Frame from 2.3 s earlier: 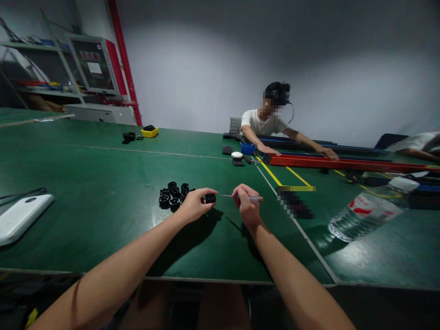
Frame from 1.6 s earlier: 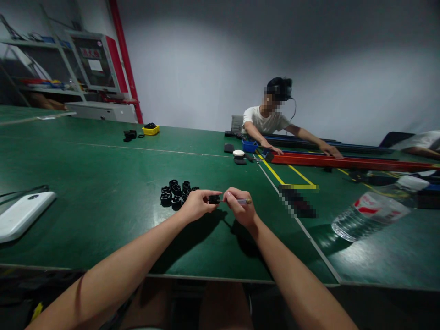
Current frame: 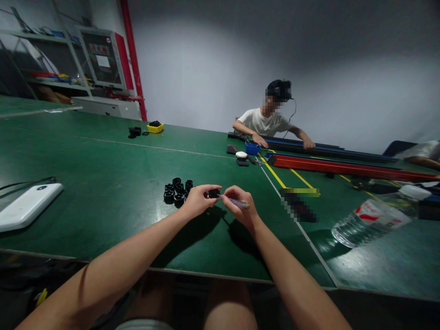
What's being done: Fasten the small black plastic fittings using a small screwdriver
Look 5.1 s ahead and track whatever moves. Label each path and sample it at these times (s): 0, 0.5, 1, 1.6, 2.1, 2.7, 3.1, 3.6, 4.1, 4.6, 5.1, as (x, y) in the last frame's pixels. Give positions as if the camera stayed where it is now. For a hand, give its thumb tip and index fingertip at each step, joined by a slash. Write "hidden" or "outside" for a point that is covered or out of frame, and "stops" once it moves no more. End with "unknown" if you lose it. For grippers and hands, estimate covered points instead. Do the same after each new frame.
small silver screwdriver: (235, 202) (232, 198) (235, 199) (235, 200) (235, 201) (235, 200) (235, 201) (246, 193) stops
black plastic fitting: (213, 193) (211, 193) (211, 191) (213, 194) (213, 195) (213, 195) (213, 196) (207, 187) (206, 192) stops
left hand: (218, 199)/(221, 188) (216, 198)/(221, 188) (217, 197)/(220, 187) (218, 199)/(222, 189) (216, 200)/(222, 191) (216, 200)/(222, 191) (217, 200)/(222, 191) (212, 191)/(214, 185) (208, 195)/(213, 190) (205, 195)/(211, 194) (206, 193)/(207, 195)
right hand: (222, 196)/(225, 199) (222, 194)/(227, 200) (225, 194)/(226, 200) (225, 194)/(226, 201) (225, 195)/(225, 202) (226, 195)/(226, 201) (226, 196)/(227, 203) (244, 186)/(241, 193) (239, 186)/(238, 194) stops

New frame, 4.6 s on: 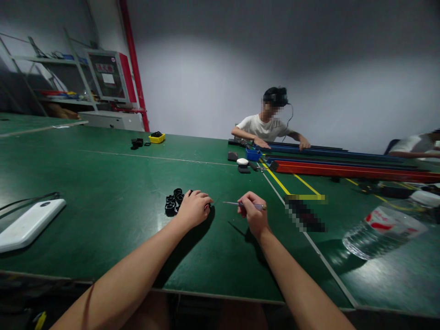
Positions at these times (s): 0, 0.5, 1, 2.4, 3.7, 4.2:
black plastic fitting: (208, 206) (206, 205) (198, 211) hidden hidden hidden
black plastic fitting: hidden hidden hidden (216, 205) (222, 224) (222, 222)
left hand: (207, 206)/(213, 205) (208, 204)/(209, 205) (189, 189)/(190, 186) (215, 209)/(222, 198) (223, 229)/(230, 221) (225, 229)/(228, 218)

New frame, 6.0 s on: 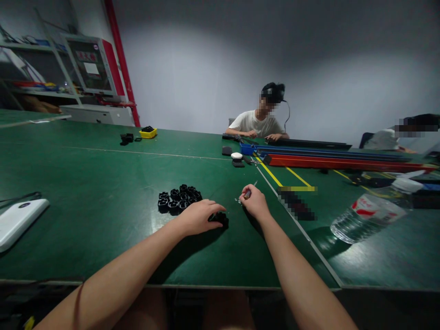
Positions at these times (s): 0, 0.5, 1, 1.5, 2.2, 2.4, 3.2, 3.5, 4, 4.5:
small silver screwdriver: (249, 192) (238, 193) (233, 198) (232, 196) (235, 192) (233, 193) (229, 194) stops
left hand: (221, 227)/(225, 212) (224, 216)/(223, 203) (222, 208)/(223, 210) (220, 205)/(220, 207) (208, 187)/(208, 190) (210, 188)/(209, 190) (209, 189)/(210, 186) (207, 189)/(210, 184) stops
right hand: (241, 197)/(242, 194) (224, 200)/(233, 196) (221, 209)/(228, 201) (220, 206)/(229, 201) (237, 185)/(230, 191) (234, 190)/(228, 192) (227, 193)/(220, 191) stops

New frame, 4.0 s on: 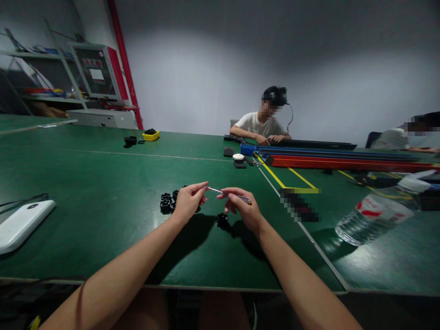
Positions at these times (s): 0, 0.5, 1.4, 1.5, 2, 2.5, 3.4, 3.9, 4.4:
small silver screwdriver: (230, 195) (230, 195) (229, 195) (229, 195) (229, 196) (238, 194) (245, 198) (239, 203) (237, 205)
black plastic fitting: (223, 220) (223, 220) (223, 220) (223, 220) (223, 220) (223, 220) (213, 203) stops
tiny silver screw: (208, 188) (210, 188) (209, 188) (209, 188) (209, 189) (222, 189) (222, 196) (220, 203) hidden
left hand: (207, 188)/(210, 183) (208, 189)/(211, 183) (208, 188)/(210, 183) (208, 189)/(210, 183) (209, 190)/(212, 184) (226, 222)/(225, 206) (215, 209)/(220, 199) stops
right hand: (228, 195)/(221, 192) (227, 196)/(220, 191) (226, 197)/(219, 191) (225, 198)/(219, 192) (224, 198)/(219, 194) (229, 191)/(229, 192) (240, 188)/(238, 198) (231, 196)/(230, 206) (226, 200)/(226, 208)

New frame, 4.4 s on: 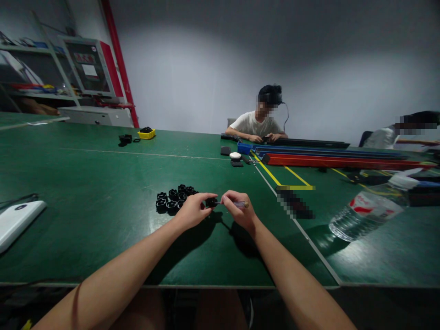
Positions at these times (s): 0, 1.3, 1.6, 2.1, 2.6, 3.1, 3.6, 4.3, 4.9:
small silver screwdriver: (234, 204) (232, 204) (232, 203) (232, 204) (233, 204) (233, 202) (240, 195) stops
black plastic fitting: (210, 203) (210, 203) (210, 202) (210, 203) (211, 203) (209, 202) (203, 202) stops
left hand: (212, 209)/(217, 197) (211, 209)/(217, 198) (211, 209)/(217, 198) (210, 209)/(217, 198) (210, 209)/(218, 199) (209, 207)/(216, 197) (205, 206)/(205, 199) (202, 205)/(202, 201) (204, 204)/(205, 193)
right hand: (223, 198)/(223, 207) (221, 198)/(221, 207) (222, 198)/(222, 207) (221, 199)/(221, 207) (222, 199)/(222, 207) (222, 197)/(222, 206) (235, 186)/(233, 196) stops

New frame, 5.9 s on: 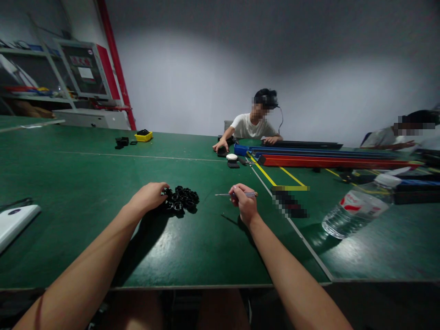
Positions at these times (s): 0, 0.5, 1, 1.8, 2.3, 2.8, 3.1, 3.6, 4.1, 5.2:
small silver screwdriver: (237, 194) (239, 193) (248, 188) (241, 196) (242, 196) (242, 195) (240, 195) (240, 193) (230, 194) (232, 189)
black plastic fitting: (166, 192) (163, 187) (211, 200) (212, 215) (215, 216) (215, 216) (216, 217) stops
left hand: (166, 195)/(170, 189) (167, 188)/(170, 181) (216, 203)/(219, 195) (218, 222)/(217, 208) (219, 221)/(220, 214) (219, 222)/(221, 213) (220, 222)/(222, 213) (222, 213)/(221, 207) (219, 204)/(220, 202) (208, 188)/(207, 190)
right hand: (232, 186)/(231, 195) (234, 184)/(233, 193) (241, 181)/(239, 186) (238, 205)/(237, 199) (238, 203)/(237, 199) (238, 201)/(237, 196) (236, 200)/(234, 197) (227, 196)/(231, 193) (218, 202)/(226, 197) (241, 177)/(225, 186)

